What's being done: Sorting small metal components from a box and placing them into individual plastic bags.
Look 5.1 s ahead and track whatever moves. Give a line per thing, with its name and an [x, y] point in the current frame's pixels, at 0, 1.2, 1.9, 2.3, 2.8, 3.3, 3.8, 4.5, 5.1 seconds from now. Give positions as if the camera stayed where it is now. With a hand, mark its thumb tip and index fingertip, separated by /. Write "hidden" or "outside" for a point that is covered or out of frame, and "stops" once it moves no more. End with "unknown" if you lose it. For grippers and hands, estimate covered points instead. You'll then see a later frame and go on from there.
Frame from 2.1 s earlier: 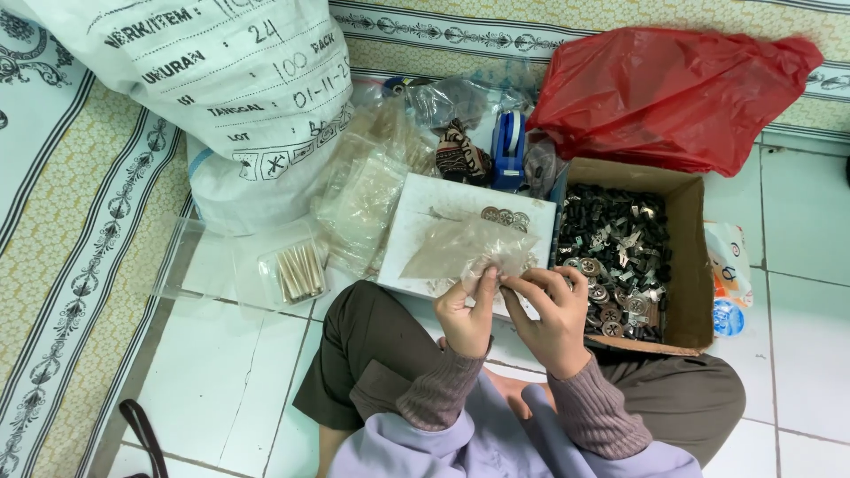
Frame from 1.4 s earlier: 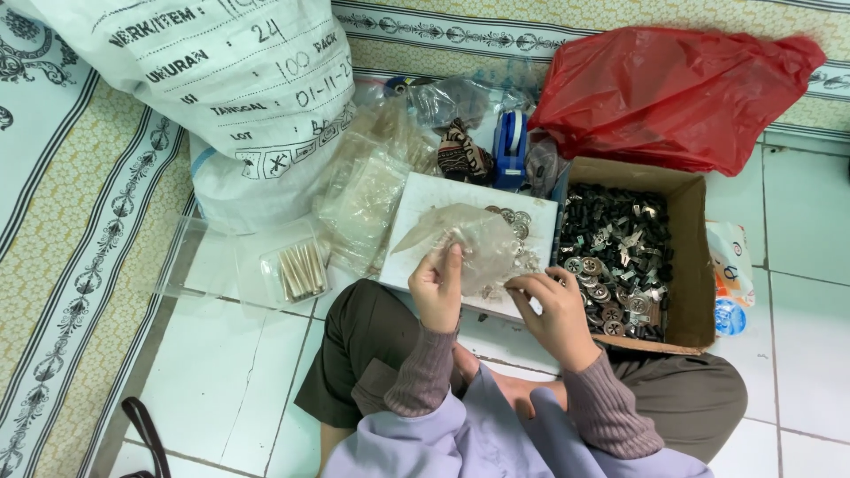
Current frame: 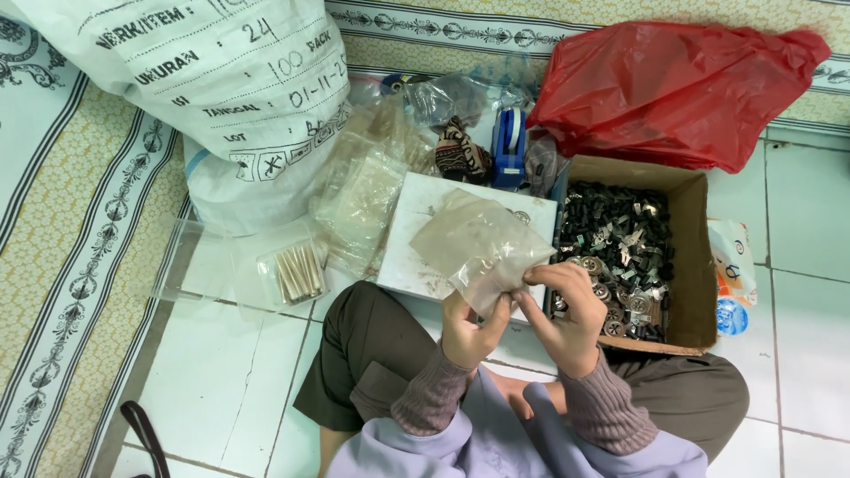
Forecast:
clear plastic bag: [481, 247] [458, 260] [444, 265] [449, 259] [460, 246] [451, 252] [485, 248] [501, 262] [499, 301]
left hand: [511, 299]/[509, 281] [514, 312]/[503, 287] [516, 311]/[502, 291] [508, 314]/[497, 292] [498, 286]/[490, 270] [461, 275]/[458, 262] [474, 268]/[474, 254] [485, 262]/[488, 274] [495, 265]/[499, 263]
right hand: [517, 287]/[525, 277] [520, 303]/[522, 300] [531, 297]/[526, 299] [531, 303]/[524, 305] [519, 279]/[516, 279] [581, 252]/[579, 251] [526, 289]/[529, 288] [547, 276]/[540, 268] [539, 270]/[540, 274]

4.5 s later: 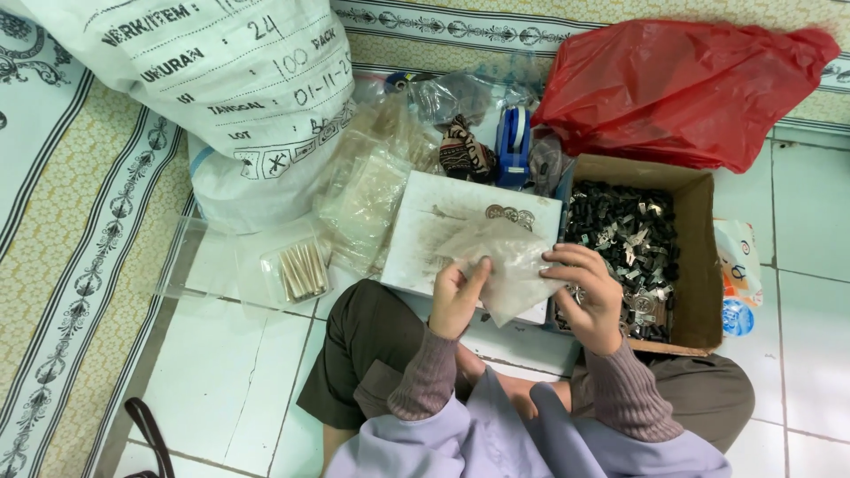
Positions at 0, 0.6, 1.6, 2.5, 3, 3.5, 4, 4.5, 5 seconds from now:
clear plastic bag: [502, 264] [499, 303] [480, 262] [480, 270] [469, 258] [464, 246] [489, 256] [478, 259] [421, 237]
round metal disc: hidden hidden hidden [511, 280] [511, 280] [518, 270] [541, 244] hidden hidden
left hand: [486, 264]/[488, 276] [496, 267]/[500, 265] [467, 246]/[467, 252] [479, 254]/[478, 249] [444, 235]/[450, 238] [438, 234]/[438, 229] [475, 246]/[472, 239] [458, 246]/[458, 242] [404, 240]/[407, 237]
right hand: [548, 278]/[541, 270] [540, 272]/[542, 277] [514, 251]/[518, 243] [497, 250]/[494, 241] [530, 222]/[521, 208] [518, 280]/[524, 259] [547, 243]/[550, 238] [510, 225]/[504, 204] [485, 254]/[491, 231]

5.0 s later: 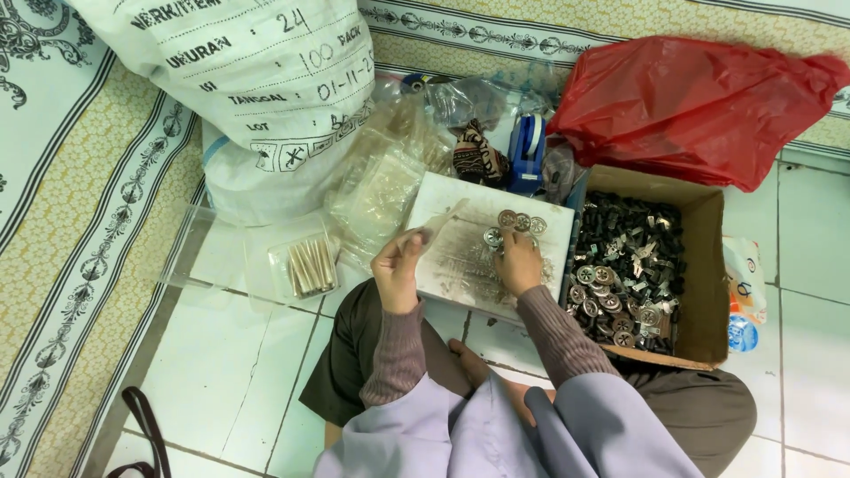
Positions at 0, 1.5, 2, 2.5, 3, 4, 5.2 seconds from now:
clear plastic bag: [441, 232] [457, 237] [459, 239] [501, 256] [441, 244] [523, 259] [464, 246]
round metal disc: [493, 238] [493, 238] [495, 233] [534, 235] hidden hidden hidden
round metal disc: hidden hidden hidden hidden [509, 239] [564, 238] hidden
left hand: [424, 234]/[427, 232] [432, 233]/[436, 230] [444, 239]/[443, 235] [491, 253]/[487, 244] [420, 233]/[424, 227] [510, 261]/[506, 256] [444, 240]/[445, 236]
right hand: [497, 255]/[503, 232] [507, 220]/[506, 207] [491, 239]/[496, 226] [542, 239]/[544, 228] [523, 214]/[523, 205] [579, 244]/[589, 231] [527, 205]/[521, 195]

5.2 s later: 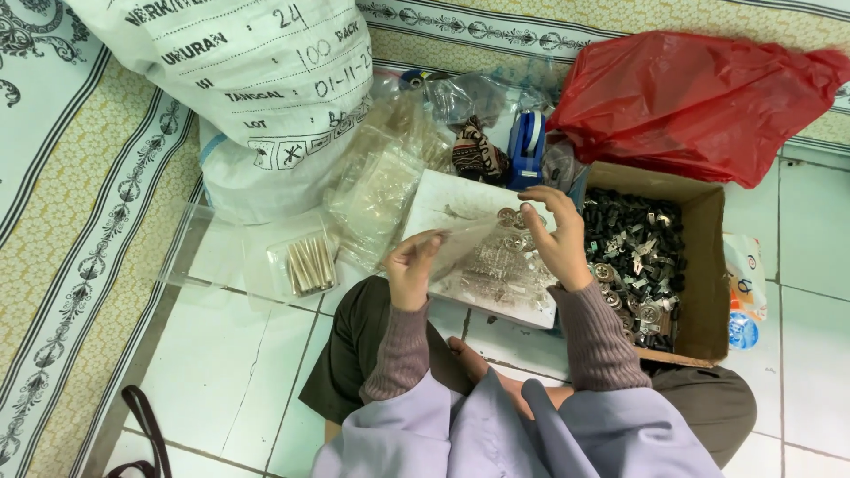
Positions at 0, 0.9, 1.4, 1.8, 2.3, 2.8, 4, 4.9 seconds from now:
clear plastic bag: [462, 243] [487, 254] [497, 249] [488, 248] [457, 228] [491, 248] [466, 241] [500, 245]
round metal disc: [506, 216] [506, 216] [506, 216] [506, 216] [506, 216] [506, 216] [506, 216] [542, 217]
round metal disc: hidden [522, 243] [537, 230] hidden hidden hidden hidden hidden
round metal disc: hidden hidden hidden [530, 241] [526, 242] [549, 219] hidden hidden
left hand: [441, 237]/[443, 233] [471, 243]/[473, 242] [485, 246]/[481, 239] [475, 244]/[471, 237] [438, 234]/[435, 229] [475, 238]/[471, 235] [447, 230]/[446, 227] [476, 240]/[474, 235]
right hand: [525, 201]/[518, 191] [510, 255]/[526, 228] [547, 226]/[549, 214] [521, 222]/[515, 207] [520, 252]/[539, 244] [559, 221]/[557, 211] [549, 189]/[543, 181] [558, 210]/[542, 207]

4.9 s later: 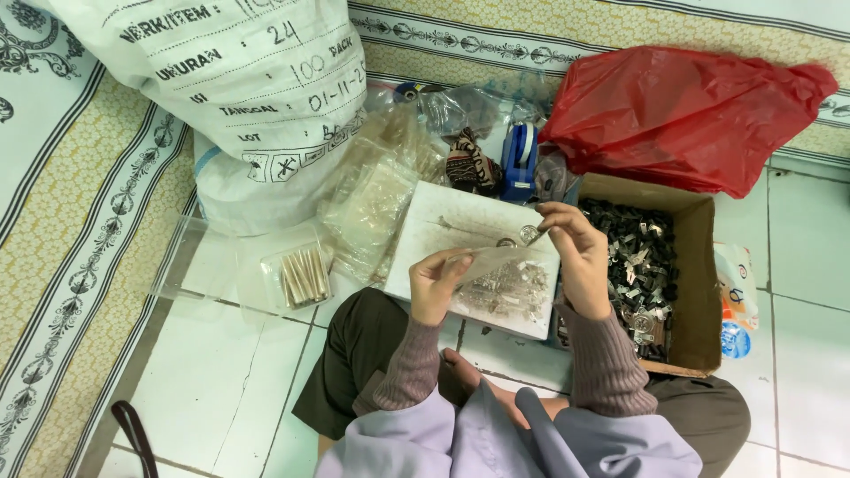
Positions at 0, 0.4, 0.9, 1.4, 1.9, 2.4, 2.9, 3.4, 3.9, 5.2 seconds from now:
clear plastic bag: [497, 263] [498, 273] [457, 254] [452, 254] [501, 264] [495, 276] [466, 260] [461, 261] [480, 265] [502, 284]
round metal disc: [538, 235] [506, 256] hidden hidden hidden hidden hidden hidden hidden hidden
round metal disc: [506, 246] [506, 246] [506, 246] [508, 251] [551, 242] [512, 257] hidden hidden hidden hidden
left hand: [472, 258]/[470, 253] [487, 265]/[486, 260] [426, 247]/[426, 244] [427, 249]/[426, 247] [487, 260]/[486, 259] [489, 263]/[488, 257] [445, 252]/[445, 247] [437, 256]/[436, 251] [458, 257]/[457, 252] [485, 265]/[489, 262]
right hand: [553, 229]/[538, 226] [524, 253]/[507, 246] [522, 233]/[521, 224] [506, 258]/[518, 245] [563, 246]/[565, 235] [505, 261]/[500, 255] [526, 240]/[539, 233] [523, 243]/[541, 237] [525, 246]/[531, 239] [494, 304]/[515, 226]

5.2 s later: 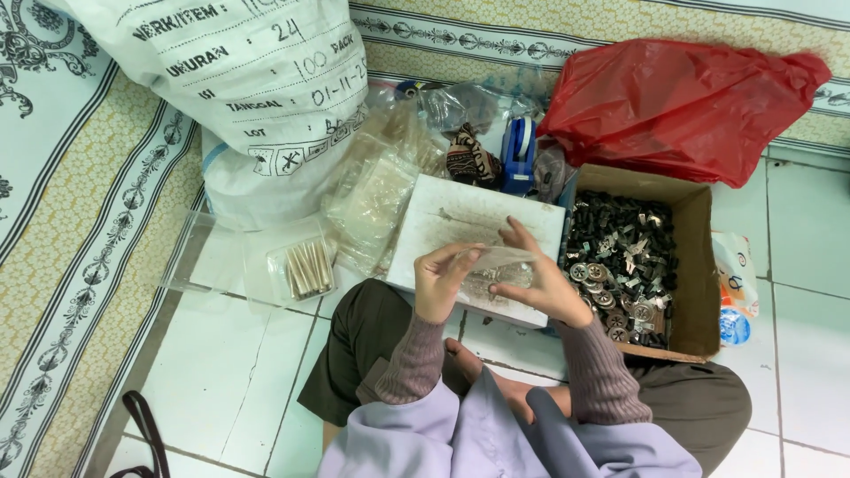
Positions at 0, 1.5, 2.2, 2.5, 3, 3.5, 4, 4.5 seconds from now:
clear plastic bag: [497, 271] [523, 253] [533, 244] [556, 245] [557, 239] [564, 233] [561, 248] [586, 249]
left hand: [479, 251]/[483, 248] [551, 320]/[531, 281] [555, 322]/[550, 299] [562, 324]/[554, 292] [549, 315]/[545, 302] [552, 321]/[549, 304] [539, 309]/[541, 302] [537, 300]/[540, 290]
right hand: [490, 291]/[510, 215] [583, 302]/[575, 288] [589, 300]/[597, 279] [604, 292]/[615, 276] [591, 294]/[595, 279] [589, 295]/[580, 296] [585, 303]/[580, 297] [564, 300]/[557, 291]

